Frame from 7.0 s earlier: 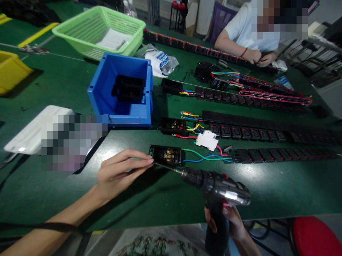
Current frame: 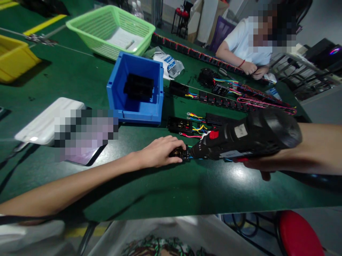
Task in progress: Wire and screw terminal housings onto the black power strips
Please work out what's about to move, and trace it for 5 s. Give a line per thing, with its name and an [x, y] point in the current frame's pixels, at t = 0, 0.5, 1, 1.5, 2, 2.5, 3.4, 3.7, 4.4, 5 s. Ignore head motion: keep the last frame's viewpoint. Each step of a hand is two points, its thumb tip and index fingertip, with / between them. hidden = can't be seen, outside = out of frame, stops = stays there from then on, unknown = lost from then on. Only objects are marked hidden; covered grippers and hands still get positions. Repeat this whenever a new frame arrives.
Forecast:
black cordless drill: [251, 138] [209, 169] [183, 189] [166, 202] [164, 192] stops
green wire with yellow ring terminal: hidden [201, 151] [201, 151] [201, 151] [201, 151] [193, 145] [196, 155] stops

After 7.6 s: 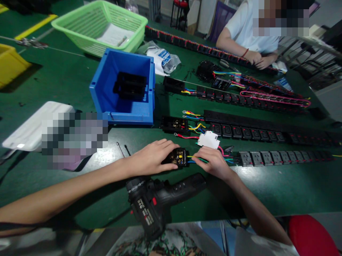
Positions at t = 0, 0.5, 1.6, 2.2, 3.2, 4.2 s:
left hand: [178, 167]/[181, 149] [177, 167]/[181, 150] [178, 168]/[184, 156] [178, 168]/[181, 159] stops

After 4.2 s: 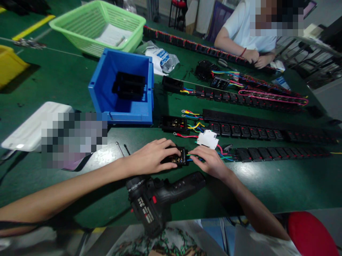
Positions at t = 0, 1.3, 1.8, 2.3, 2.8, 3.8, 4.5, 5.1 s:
left hand: [177, 167]/[179, 157] [177, 166]/[180, 156] [176, 166]/[180, 157] [177, 166]/[179, 158] [177, 167]/[179, 158] [177, 167]/[179, 157] [177, 167]/[182, 148] [178, 167]/[183, 147]

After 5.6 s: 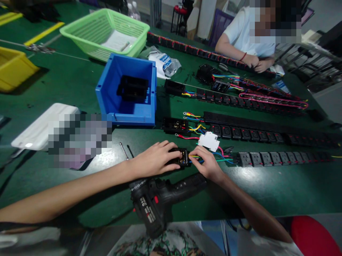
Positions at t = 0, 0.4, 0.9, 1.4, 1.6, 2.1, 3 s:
green wire with yellow ring terminal: [193, 157] [193, 156] [194, 156] [194, 156] [201, 158] stops
right hand: [191, 158]/[190, 158] [191, 157]/[190, 158] [191, 157]/[189, 158] [193, 154]/[190, 151] [188, 142]/[183, 136] [139, 103]/[134, 108] [141, 106]/[139, 104]

